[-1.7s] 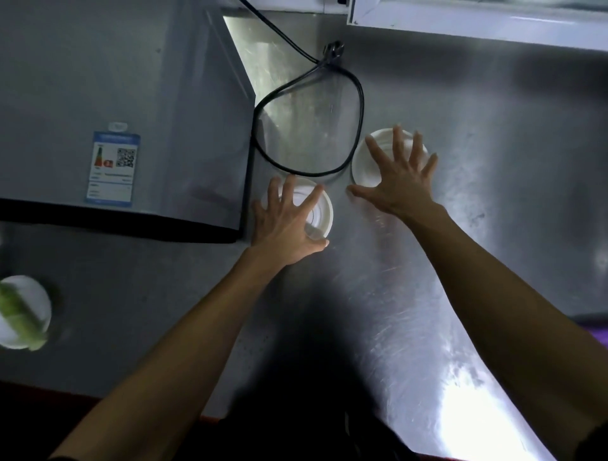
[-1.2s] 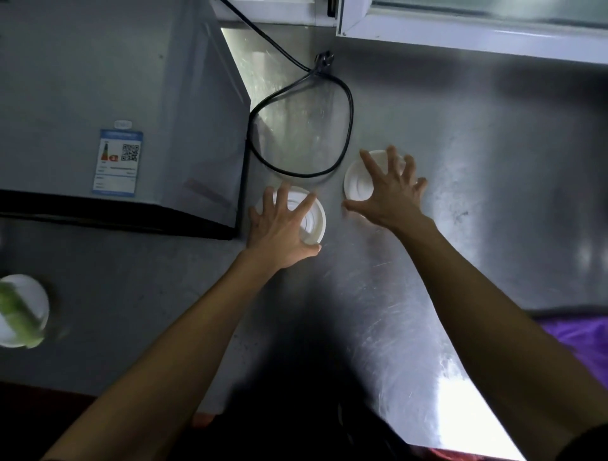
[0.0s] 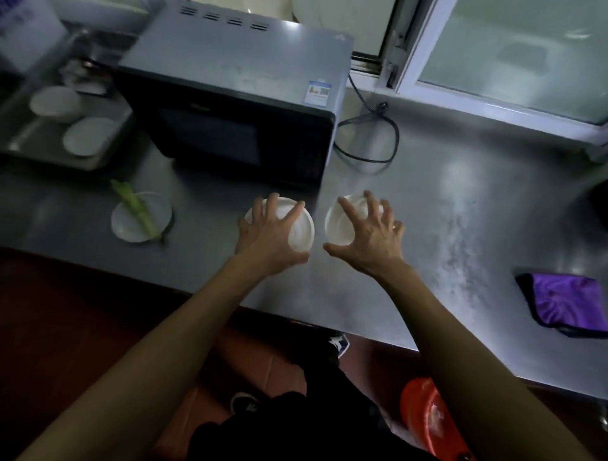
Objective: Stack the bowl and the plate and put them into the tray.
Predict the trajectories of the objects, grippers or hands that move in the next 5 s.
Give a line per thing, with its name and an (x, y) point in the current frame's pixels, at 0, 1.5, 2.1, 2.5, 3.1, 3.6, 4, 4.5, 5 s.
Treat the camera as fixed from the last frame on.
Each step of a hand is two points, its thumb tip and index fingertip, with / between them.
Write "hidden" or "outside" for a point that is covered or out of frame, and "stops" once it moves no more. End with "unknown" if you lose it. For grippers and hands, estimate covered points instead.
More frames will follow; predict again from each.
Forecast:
small white plate: (279, 229) outside outside outside (47, 129) (84, 134) (93, 139) (99, 142) (87, 135)
small white plate: (360, 225) (89, 173) (67, 162) (57, 150) (86, 125) (106, 129) (112, 128) (117, 131) (105, 122)
left hand: (310, 257)/(299, 201) (37, 219)/outside outside (3, 173)/outside (57, 142)/(55, 102) (88, 149)/(93, 113) (96, 150)/(103, 115) (102, 153)/(110, 120) (85, 144)/(91, 119)
right hand: (326, 248)/(344, 197) (54, 205)/(53, 150) (25, 189)/(35, 138) (11, 173)/(28, 123) (31, 129)/(75, 101) (59, 132)/(95, 103) (66, 130)/(102, 103) (73, 135)/(108, 107) (60, 127)/(95, 98)

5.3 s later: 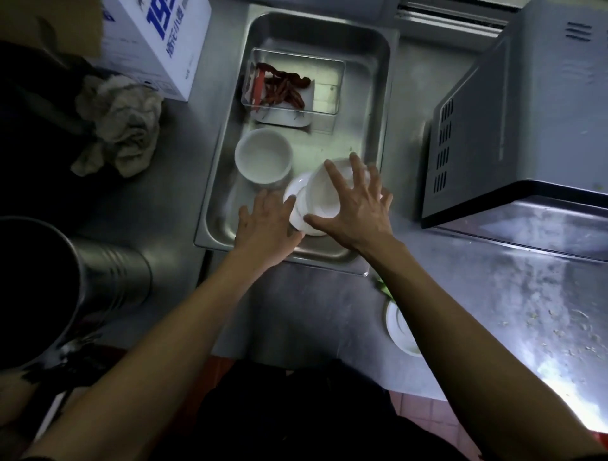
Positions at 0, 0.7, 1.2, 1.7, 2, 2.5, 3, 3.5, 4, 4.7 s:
small white plate: (340, 191) (316, 201) stops
green vegetable stalk: (385, 289) (385, 289) (385, 289) (385, 289) (385, 289) (385, 289) (397, 288) (444, 298) (468, 318) (473, 295)
left hand: (302, 230)/(292, 195) (276, 230)/(260, 194) (279, 231)/(268, 193) (321, 245)/(319, 204) (366, 285)/(365, 242) (393, 356)/(393, 312) (396, 352)/(400, 312) (422, 358)/(438, 317) (430, 364)/(464, 313) (437, 373)/(462, 309)
right hand: (306, 218)/(331, 161) (286, 224)/(304, 175) (290, 221)/(310, 175) (348, 247)/(377, 205) (390, 296)/(426, 261) (425, 354)/(443, 323) (437, 333)/(432, 308) (476, 349)/(481, 325) (497, 369)/(506, 347) (515, 359)/(522, 335)

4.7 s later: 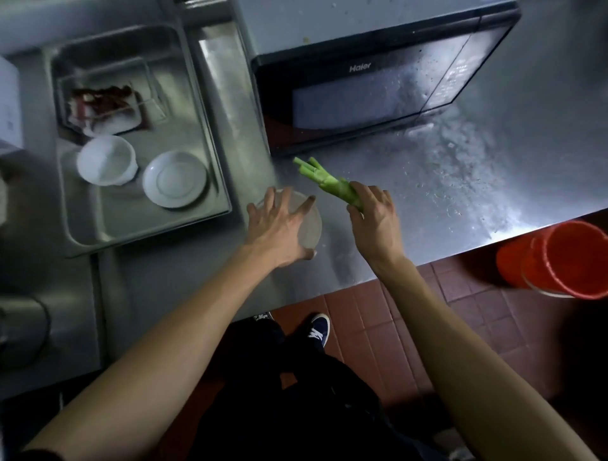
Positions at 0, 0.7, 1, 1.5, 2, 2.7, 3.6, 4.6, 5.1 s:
small white plate: (289, 223) (183, 227) (156, 211) (169, 183) (181, 180) (174, 179) stops
green vegetable stalk: (336, 187) (240, 168) (206, 159) (208, 154) (208, 149) (191, 148) (178, 165) (173, 171) (173, 171)
left hand: (318, 255)/(311, 194) (225, 245)/(191, 188) (195, 223)/(158, 170) (196, 193)/(173, 149) (205, 190)/(185, 148) (192, 181)/(171, 151) (158, 183)/(173, 168) (152, 168)/(147, 154) (233, 161)/(223, 140)
right hand: (359, 207)/(354, 186) (260, 190)/(250, 166) (216, 177)/(205, 157) (202, 161)/(200, 149) (207, 149)/(204, 141) (200, 149)/(192, 137) (173, 176)/(174, 171) (176, 166)/(176, 151) (271, 167)/(273, 142)

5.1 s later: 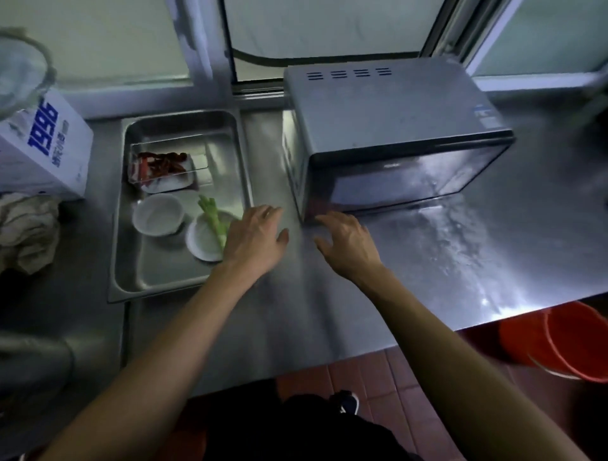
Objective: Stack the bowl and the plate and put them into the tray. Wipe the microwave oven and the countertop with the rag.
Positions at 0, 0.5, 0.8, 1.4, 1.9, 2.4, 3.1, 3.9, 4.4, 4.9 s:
purple rag with black trim: hidden outside outside outside outside outside outside outside outside (604, 194)
left hand: (286, 231)/(278, 212) (447, 263)/(438, 232) (521, 269)/(518, 233) outside outside outside outside outside outside outside/(589, 193)
right hand: (319, 239)/(320, 218) (492, 271)/(492, 248) (567, 284)/(571, 260) outside outside outside outside outside outside outside/(606, 196)

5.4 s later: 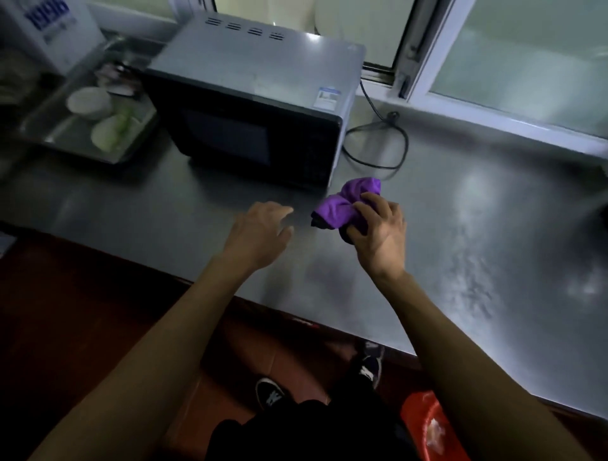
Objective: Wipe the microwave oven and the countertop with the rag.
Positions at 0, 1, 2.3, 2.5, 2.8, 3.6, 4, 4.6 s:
purple rag with black trim: (350, 206) (319, 91) (307, 83) (294, 82) (266, 76) (203, 62) (252, 76) (320, 88)
left hand: (291, 225)/(288, 205) (267, 114)/(267, 97) (241, 85)/(250, 68) (228, 83)/(237, 66) (199, 76)/(205, 58) (161, 75)/(160, 67) (200, 79)/(204, 63) (245, 94)/(249, 88)
right hand: (350, 226)/(356, 207) (319, 109)/(324, 88) (285, 86)/(305, 75) (271, 85)/(294, 75) (244, 80)/(269, 70) (181, 71)/(202, 61) (234, 85)/(251, 76) (298, 90)/(319, 82)

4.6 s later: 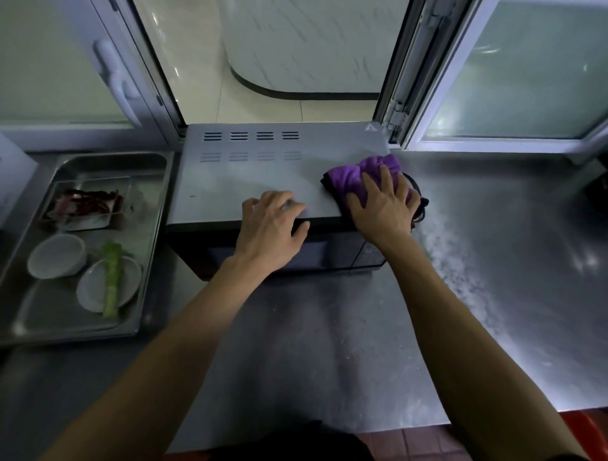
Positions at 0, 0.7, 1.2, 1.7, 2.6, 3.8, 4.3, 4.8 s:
purple rag with black trim: (371, 185) (262, 179) (203, 199) (206, 177) (342, 168) (367, 211) (341, 226) (374, 228)
left hand: (305, 223)/(299, 210) (194, 231)/(189, 220) (150, 229)/(153, 231) (168, 220)/(166, 207) (300, 214)/(294, 200) (303, 240)/(304, 219) (283, 240)/(292, 221) (318, 234)/(327, 214)
right hand: (351, 195)/(363, 177) (244, 186)/(253, 167) (186, 213)/(198, 193) (189, 185)/(200, 168) (328, 175)/(337, 158) (349, 223)/(364, 212) (321, 232)/(358, 221) (356, 233)/(394, 229)

